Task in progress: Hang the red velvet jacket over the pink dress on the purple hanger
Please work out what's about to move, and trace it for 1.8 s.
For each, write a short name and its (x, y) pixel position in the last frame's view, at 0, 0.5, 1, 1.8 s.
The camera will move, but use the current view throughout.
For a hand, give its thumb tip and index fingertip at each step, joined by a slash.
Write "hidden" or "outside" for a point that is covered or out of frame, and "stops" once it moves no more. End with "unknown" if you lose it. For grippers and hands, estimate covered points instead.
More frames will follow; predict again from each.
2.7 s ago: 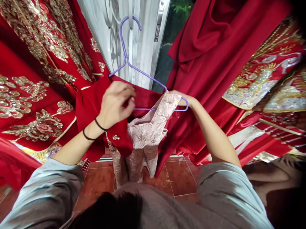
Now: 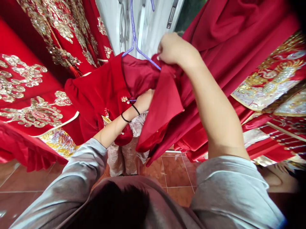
red velvet jacket: (127, 99) (132, 102) (128, 96) (137, 98)
left hand: (157, 99)/(158, 101) (103, 67)/(102, 72) (116, 104)/(104, 96) (113, 115)/(122, 115)
right hand: (166, 48)/(160, 43) (157, 53)/(160, 50) (149, 102)/(152, 96) (102, 181)/(114, 133)

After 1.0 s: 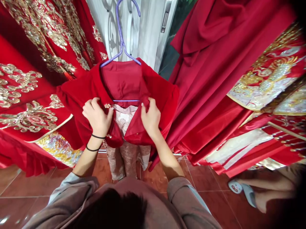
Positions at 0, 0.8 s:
red velvet jacket: (122, 99) (131, 100)
left hand: (110, 107)/(98, 100) (106, 119)/(116, 118)
right hand: (143, 104)/(146, 98) (93, 187)/(106, 137)

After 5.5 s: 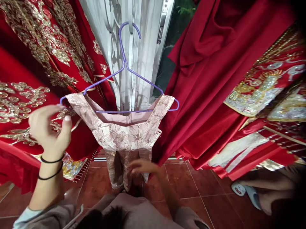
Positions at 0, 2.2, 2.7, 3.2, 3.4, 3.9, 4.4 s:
pink dress: (125, 139) (130, 172) (129, 174) (127, 167) (128, 160) (121, 148) (120, 141)

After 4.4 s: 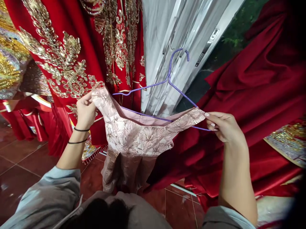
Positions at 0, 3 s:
pink dress: (136, 141) (143, 137)
left hand: (102, 98)/(100, 91) (121, 166)/(124, 151)
right hand: (202, 115)/(202, 116) (130, 166)/(134, 167)

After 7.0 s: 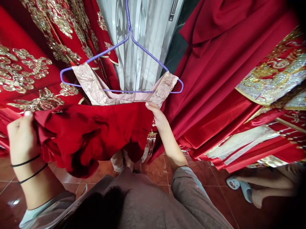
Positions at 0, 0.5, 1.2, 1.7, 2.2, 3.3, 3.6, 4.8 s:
red velvet jacket: (93, 135) (104, 131) (111, 131) (119, 135) (122, 137) (90, 135) (84, 123) (85, 127)
right hand: (144, 104)/(142, 106) (144, 101)/(141, 103) (140, 105)/(139, 105) (135, 107)/(136, 106) (132, 110)/(131, 109) (97, 116)/(95, 111) (97, 94)/(93, 90) (106, 97)/(101, 93)

